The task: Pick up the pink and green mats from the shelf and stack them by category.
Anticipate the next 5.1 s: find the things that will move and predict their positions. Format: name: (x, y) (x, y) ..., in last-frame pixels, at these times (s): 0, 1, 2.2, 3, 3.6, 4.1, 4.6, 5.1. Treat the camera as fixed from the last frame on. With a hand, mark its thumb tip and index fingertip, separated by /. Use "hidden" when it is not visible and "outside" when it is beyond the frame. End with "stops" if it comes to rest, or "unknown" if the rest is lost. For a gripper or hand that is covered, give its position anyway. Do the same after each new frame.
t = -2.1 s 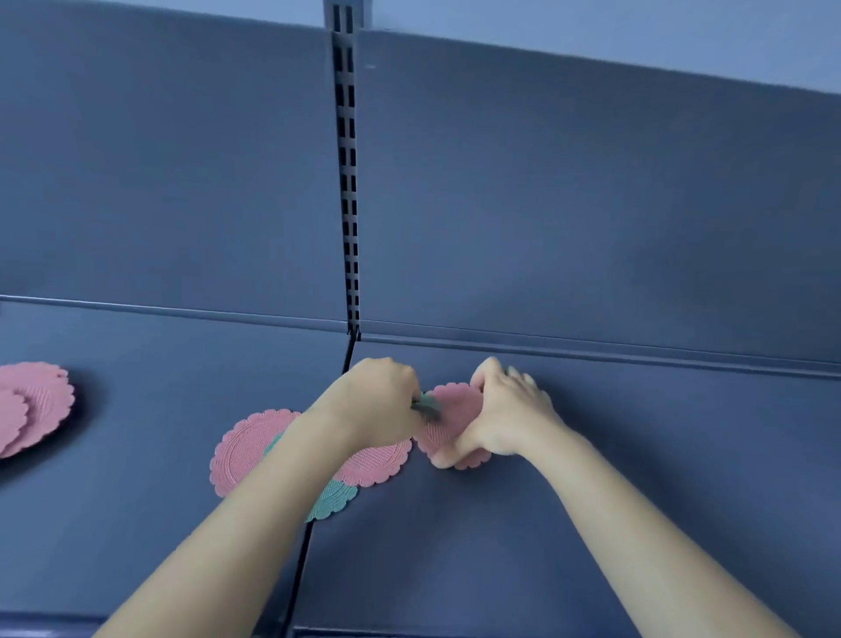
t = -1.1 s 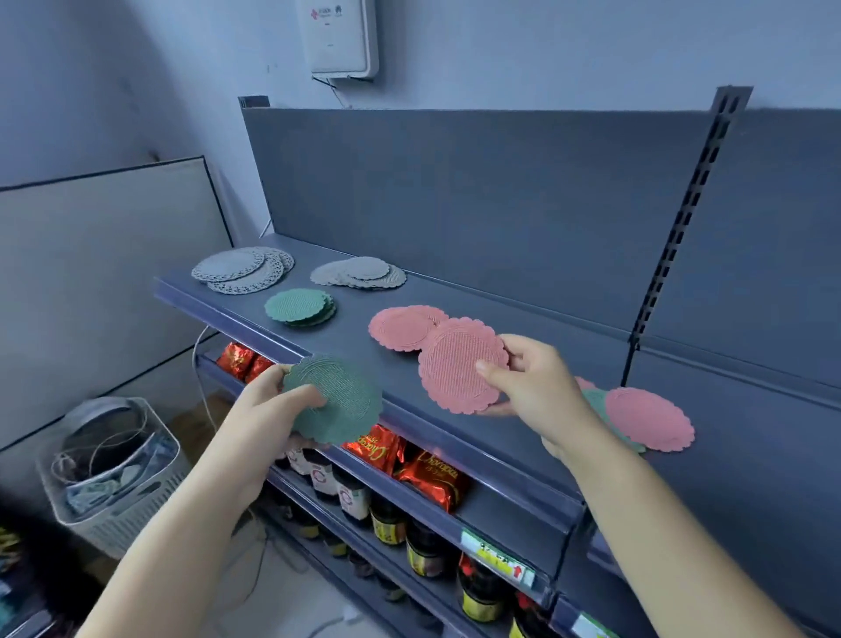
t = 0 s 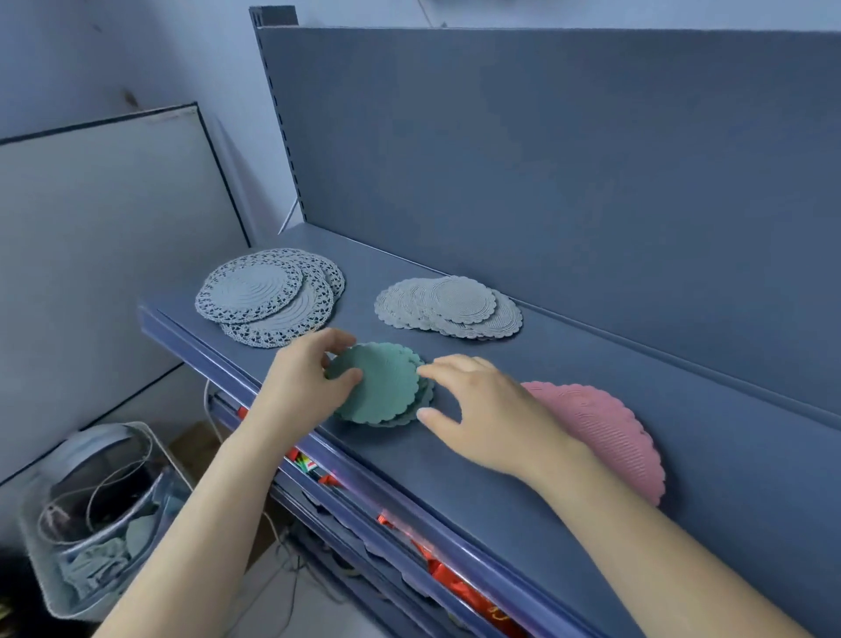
green scalloped mat: (377, 381) hidden (352, 366) (352, 366) hidden hidden hidden hidden
green scalloped mat: hidden outside (653, 463) (455, 397) (404, 382) (360, 384) stops
pink scalloped mat: hidden outside outside (587, 447) (577, 451) (610, 460) stops
left hand: (357, 367)/(357, 337) outside (620, 475)/(664, 455) (430, 379)/(433, 345) (407, 388)/(394, 359) outside outside outside
right hand: (420, 400)/(416, 362) outside outside (606, 413)/(645, 370) (565, 465)/(576, 410) outside outside outside

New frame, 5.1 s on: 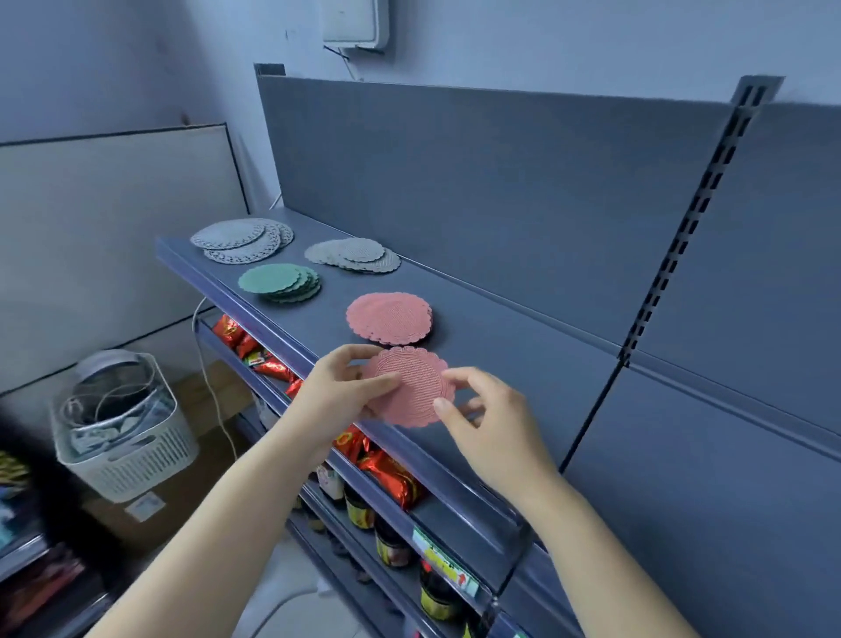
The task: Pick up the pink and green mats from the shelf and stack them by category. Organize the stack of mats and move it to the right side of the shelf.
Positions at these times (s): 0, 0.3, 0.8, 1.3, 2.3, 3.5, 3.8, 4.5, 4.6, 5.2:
pink scalloped mat: (407, 385) (336, 335) (382, 310) (384, 307) hidden hidden hidden hidden hidden hidden
stack of large grey lace mats: (242, 239) (242, 239) (242, 239) (242, 239) (245, 245) (301, 194) (518, 372) outside outside outside
left hand: (401, 376)/(389, 354) (340, 333)/(332, 302) (376, 321)/(376, 294) (383, 321)/(378, 290) (220, 223)/(205, 220) (267, 177)/(289, 167) (476, 358)/(498, 331) outside outside outside
right hand: (436, 399)/(434, 373) (350, 350)/(365, 320) (387, 320)/(394, 323) (394, 308)/(412, 331) (238, 232)/(289, 235) (296, 184)/(336, 202) (547, 394)/(553, 388) outside outside outside

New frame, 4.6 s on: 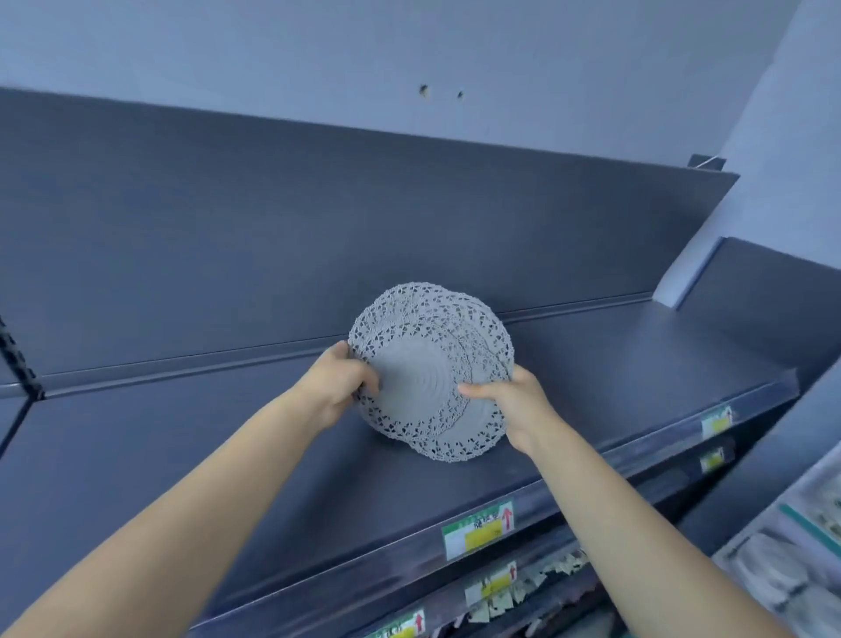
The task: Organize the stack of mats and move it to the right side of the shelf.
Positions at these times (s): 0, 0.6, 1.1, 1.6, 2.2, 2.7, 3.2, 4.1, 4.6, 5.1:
stack of large grey lace mats: (431, 371) (461, 361) (456, 362) (447, 360) (432, 361) (420, 408) (419, 408) hidden hidden hidden
left hand: (376, 396)/(376, 368) (463, 376)/(410, 346) (476, 360)/(422, 337) (450, 392)/(418, 349) (440, 374)/(420, 358) (433, 411)/(377, 415) (426, 408)/(370, 407) unknown
right hand: (454, 395)/(466, 368) (482, 351)/(485, 337) (520, 297)/(459, 318) (489, 304)/(453, 327) (453, 343)/(452, 340) (437, 395)/(447, 371) (440, 388)/(439, 364) outside outside outside

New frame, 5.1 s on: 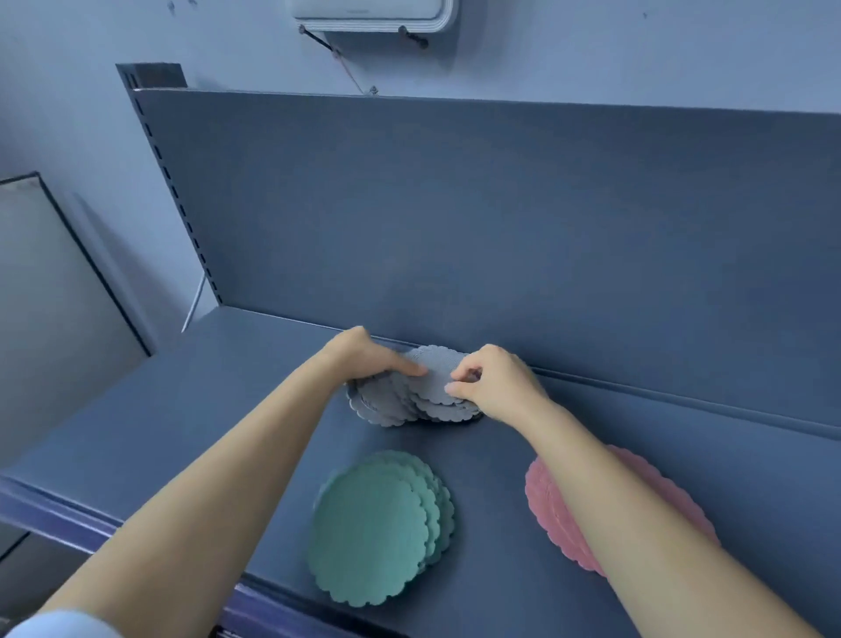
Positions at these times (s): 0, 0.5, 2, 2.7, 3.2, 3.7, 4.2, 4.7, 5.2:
stack of small grey scalloped mats: (418, 384) (438, 367) hidden hidden hidden hidden hidden hidden hidden
left hand: (432, 371)/(400, 347) (436, 370)/(435, 351) unknown
right hand: (448, 386)/(451, 384) (453, 375)/(501, 346) unknown

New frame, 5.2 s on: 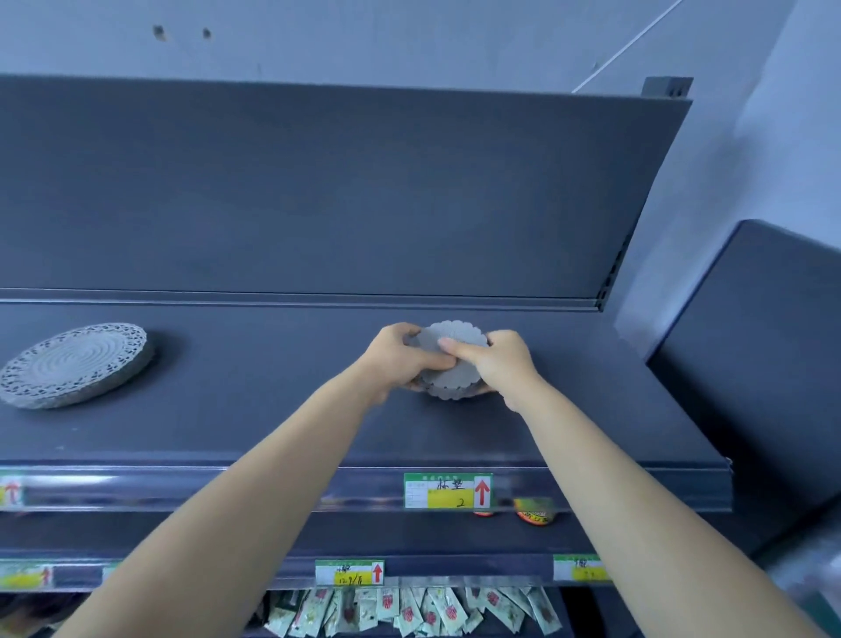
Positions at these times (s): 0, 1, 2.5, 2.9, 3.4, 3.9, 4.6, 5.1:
stack of green scalloped mats: hidden hidden outside outside outside outside outside (273, 319)
left hand: (457, 362)/(433, 338) (467, 409)/(424, 335) outside outside outside outside outside (295, 345)/(266, 298)
right hand: (435, 345)/(457, 358) (472, 332)/(469, 355) outside outside outside outside outside (314, 358)/(316, 307)

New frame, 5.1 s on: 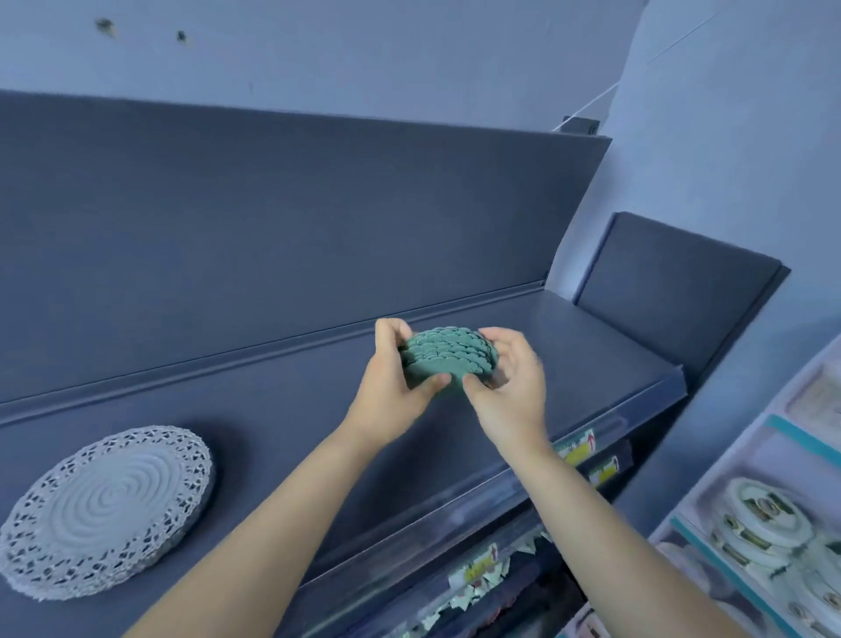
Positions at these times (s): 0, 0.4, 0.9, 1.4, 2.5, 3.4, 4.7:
stack of green scalloped mats: (448, 358) (455, 363) (459, 358) (461, 369) (455, 381) (464, 377) hidden
left hand: (442, 377)/(413, 341) (449, 350)/(440, 347) (424, 345)/(432, 350) (461, 353)/(432, 361) (446, 360)/(412, 364) (485, 397)/(426, 366) unknown
right hand: (469, 383)/(475, 337) (465, 326)/(441, 347) (463, 323)/(442, 340) (479, 322)/(442, 356) (446, 368)/(441, 367) (525, 313)/(517, 313) outside

